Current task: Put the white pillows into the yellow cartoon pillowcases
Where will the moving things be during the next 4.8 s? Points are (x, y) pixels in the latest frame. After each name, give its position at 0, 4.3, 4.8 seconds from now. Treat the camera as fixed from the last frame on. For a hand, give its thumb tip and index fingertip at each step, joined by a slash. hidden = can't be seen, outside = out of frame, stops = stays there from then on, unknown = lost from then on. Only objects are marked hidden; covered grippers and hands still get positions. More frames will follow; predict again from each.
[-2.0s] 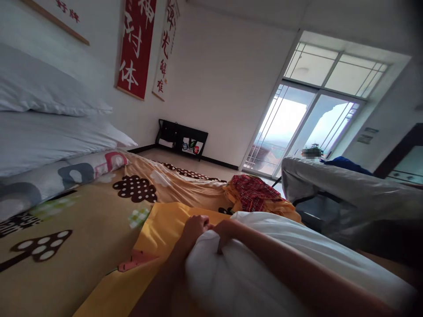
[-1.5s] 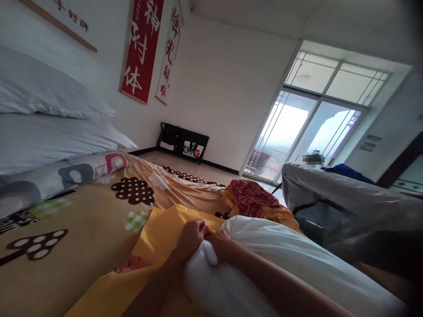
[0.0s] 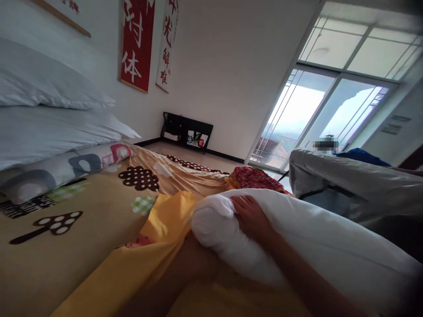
white pillow: (294, 242) (341, 291) (350, 298)
right hand: (235, 208)/(226, 201) (254, 269)/(240, 252) (253, 270)/(240, 259)

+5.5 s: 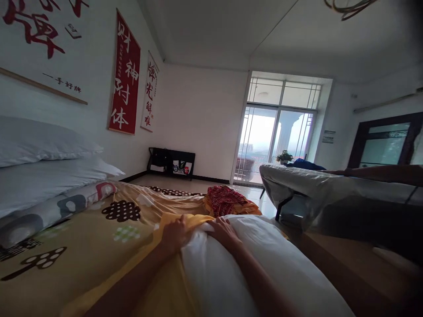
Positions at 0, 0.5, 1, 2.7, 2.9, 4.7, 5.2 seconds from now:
white pillow: (258, 269) (242, 257) (235, 258) (242, 269) (238, 269) hidden (228, 264)
yellow cartoon pillowcase: (162, 273) (156, 274) (143, 277) (144, 279) (153, 285) (157, 280) (146, 291)
left hand: (186, 230)/(186, 222) (179, 238)/(183, 234) (168, 219)/(170, 220) (209, 268)/(203, 272) (135, 312)/(141, 298) (133, 236)/(132, 241) (104, 260)/(92, 277)
right hand: (207, 229)/(205, 222) (237, 293)/(221, 272) (189, 255)/(179, 252) (193, 269)/(194, 277) (209, 306)/(195, 295) unknown

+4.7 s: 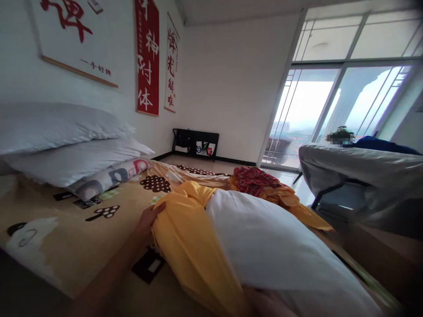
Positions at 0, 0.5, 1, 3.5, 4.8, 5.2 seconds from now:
white pillow: hidden (262, 243) (252, 240) hidden (270, 210) (286, 220)
yellow cartoon pillowcase: (188, 242) (181, 248) (173, 233) (214, 193) (206, 193) (207, 209)
left hand: (166, 204)/(166, 209) (146, 220)/(139, 230) (160, 204)/(156, 201) (189, 175)/(183, 175) (190, 176)/(187, 181) unknown

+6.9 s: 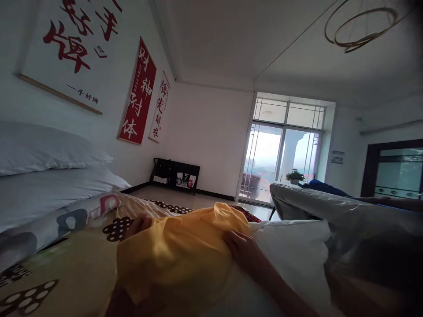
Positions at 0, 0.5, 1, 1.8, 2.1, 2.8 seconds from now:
white pillow: (281, 269) (289, 274) (280, 270) (285, 269) (289, 270) (264, 250)
yellow cartoon pillowcase: (182, 257) (199, 264) (192, 265) (201, 252) (201, 249) (192, 236)
right hand: (226, 236)/(226, 246) (188, 239)/(184, 241) (198, 230)/(195, 234) (174, 271)/(172, 271) (165, 291)/(166, 293) (194, 219)/(191, 224)

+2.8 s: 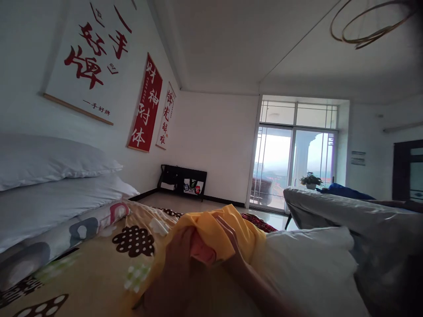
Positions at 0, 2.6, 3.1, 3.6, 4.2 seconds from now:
white pillow: (297, 273) outside outside (257, 306) outside
yellow cartoon pillowcase: (208, 251) (239, 284) (187, 222) (146, 299) outside
left hand: (193, 259)/(191, 233) (172, 215)/(160, 213) (168, 163)/(156, 158) (178, 262)/(177, 257) (193, 301)/(195, 308)
right hand: (209, 232)/(206, 237) outside/(376, 308) (333, 237)/(331, 230) outside/(236, 305) outside

